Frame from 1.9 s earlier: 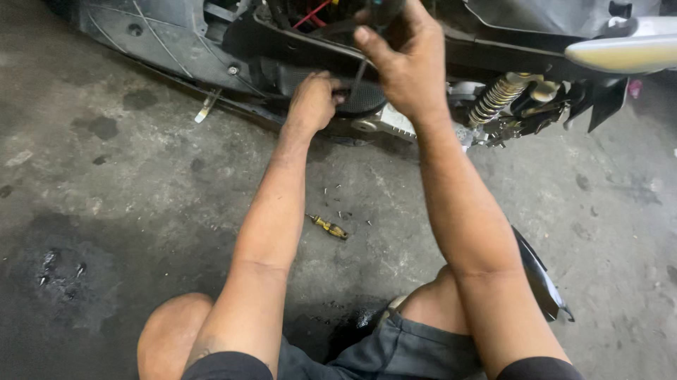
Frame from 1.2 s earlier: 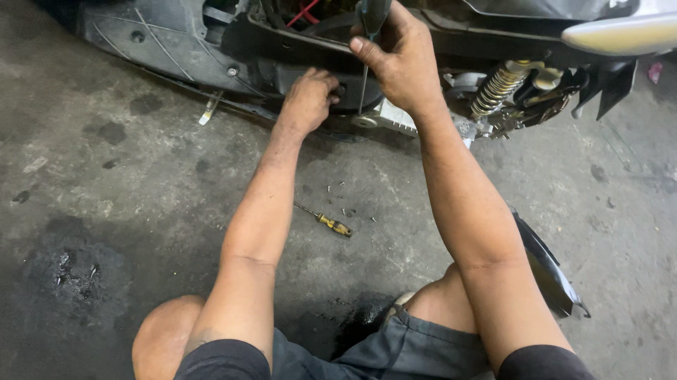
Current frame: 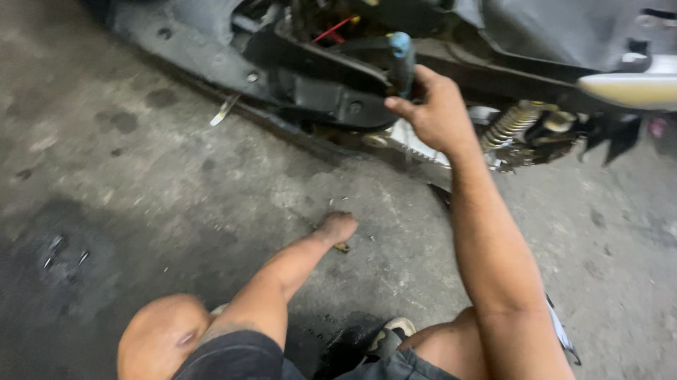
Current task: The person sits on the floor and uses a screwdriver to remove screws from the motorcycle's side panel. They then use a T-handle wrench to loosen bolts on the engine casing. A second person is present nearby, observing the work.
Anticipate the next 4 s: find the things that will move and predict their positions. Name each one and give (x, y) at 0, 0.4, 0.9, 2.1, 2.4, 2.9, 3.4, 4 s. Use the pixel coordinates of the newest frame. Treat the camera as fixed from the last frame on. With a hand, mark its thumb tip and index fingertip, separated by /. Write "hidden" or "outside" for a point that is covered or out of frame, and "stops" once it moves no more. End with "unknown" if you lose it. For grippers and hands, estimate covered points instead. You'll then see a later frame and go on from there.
blue-handled screwdriver: (402, 93) (400, 97) (383, 104) (403, 87) (440, 87) (407, 72) (238, 11) (230, 26)
black ribbed plastic footrest panel: (326, 92) (326, 92) (317, 94) (322, 82) (328, 79) (323, 87) (311, 74) (311, 74)
left hand: (351, 230)/(348, 227) (334, 182)/(319, 185) (326, 123)/(317, 129) (309, 110)/(322, 109) (306, 106)/(321, 105) (305, 119)/(310, 126) (240, 71)/(242, 59) (246, 67)/(248, 64)
right hand: (388, 104)/(396, 81) (391, 112)/(399, 84) (380, 120)/(390, 103) (389, 98)/(396, 83) (423, 92)/(429, 70) (391, 76)/(395, 59) (236, 19)/outside (222, 26)/outside

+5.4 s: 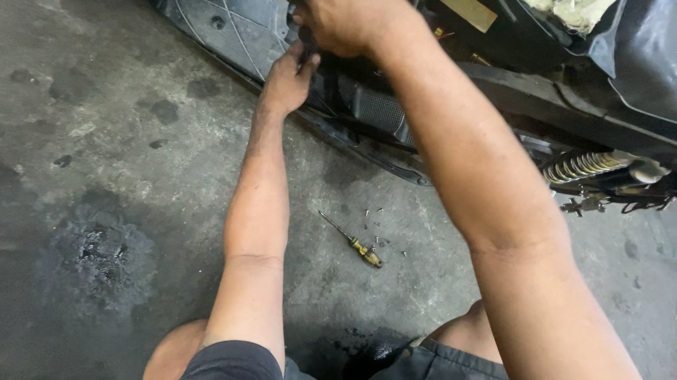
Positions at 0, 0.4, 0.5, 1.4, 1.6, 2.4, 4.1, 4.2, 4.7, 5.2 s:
blue-handled screwdriver: hidden hidden hidden (282, 9) (293, 8) (316, 5) hidden hidden (269, 7) outside
left hand: (313, 56)/(311, 39) (314, 43)/(315, 40) (311, 44)/(312, 41) (311, 60)/(306, 54) (315, 64)/(309, 58) (313, 50)/(313, 29) (269, 13)/(275, 24) (270, 13)/(268, 9) (244, 6)/outside outside

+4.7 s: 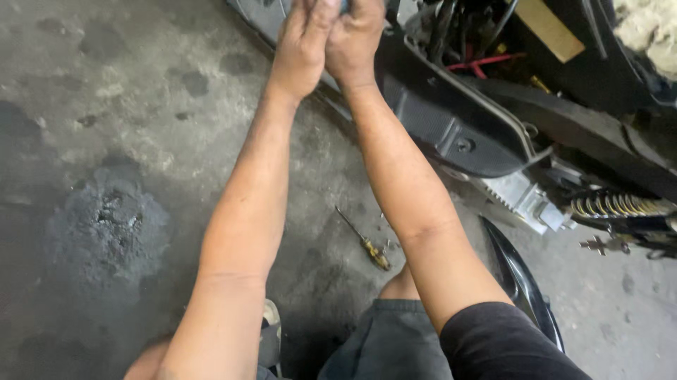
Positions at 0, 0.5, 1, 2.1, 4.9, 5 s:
blue-handled screwdriver: (343, 8) outside outside (361, 34) hidden hidden
left hand: (321, 5)/outside outside outside (365, 45)/(366, 20) (349, 53)/(347, 54) (351, 53)/(346, 58)

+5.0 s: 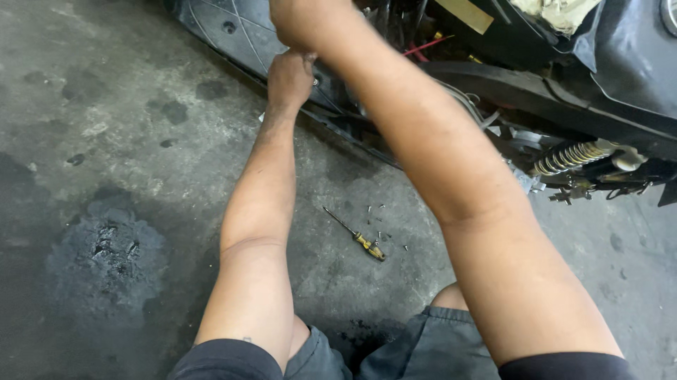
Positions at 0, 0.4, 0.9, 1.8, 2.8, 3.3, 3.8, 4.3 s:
left hand: (315, 53)/(311, 58) (318, 53)/(312, 58) (319, 57)/(313, 64) (316, 75)/(313, 71) (312, 89)/(311, 74) (315, 85)/(310, 75) (313, 87)/(308, 74) (314, 88)/(309, 67)
right hand: (298, 27)/(288, 11) (295, 21)/(281, 3) (305, 35)/(281, 6) (290, 19)/(302, 2) (301, 12)/outside (318, 34)/(291, 13) (297, 14)/outside (295, 33)/(284, 24)

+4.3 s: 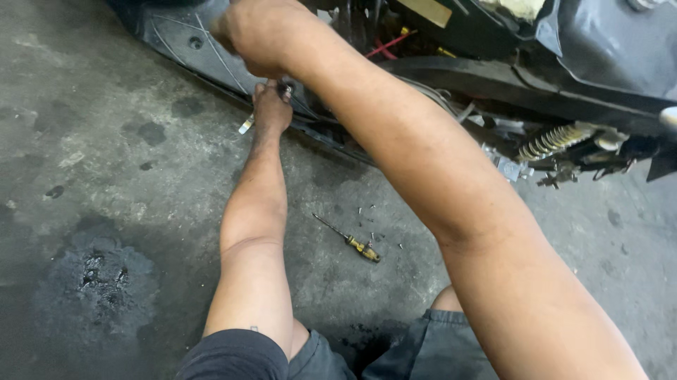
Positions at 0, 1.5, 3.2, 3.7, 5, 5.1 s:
blue-handled screwdriver: hidden hidden (335, 27) (325, 33) (340, 62) (342, 65)
right hand: (251, 45)/(238, 37) (245, 51)/(227, 6) (339, 27)/(339, 1) (336, 30)/(332, 6) (352, 52)/(350, 31) (357, 53)/(353, 32)

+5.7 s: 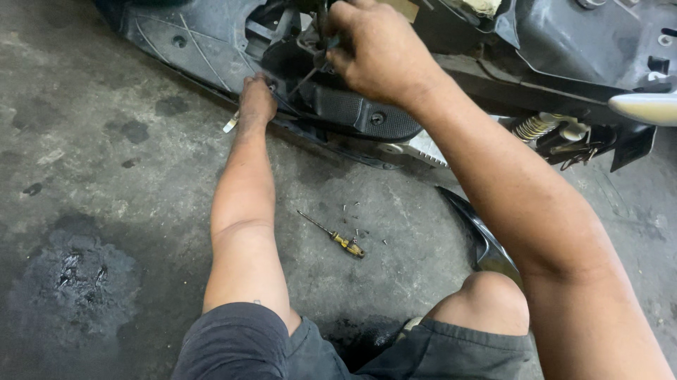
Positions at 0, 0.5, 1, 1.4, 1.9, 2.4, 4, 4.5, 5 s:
blue-handled screwdriver: (323, 58) (334, 76) (369, 145) (393, 184) (413, 205) (406, 239) (397, 235) (401, 235) (402, 238)
silver bolt with washer: hidden hidden (267, 87) (299, 179) (352, 207) hidden (352, 237) stops
left hand: (268, 98)/(265, 82) (270, 93)/(268, 83) (263, 88)/(264, 85) (297, 175)/(293, 180) (352, 207)/(343, 204) (427, 130)/(437, 100) unknown
right hand: (334, 52)/(332, 32) (343, 79)/(341, 57) (382, 150)/(378, 132) (401, 174)/(399, 155) (419, 189)/(418, 174) (408, 221)/(416, 223) (400, 215)/(393, 208) (404, 215)/(402, 210) (404, 217)/(407, 215)

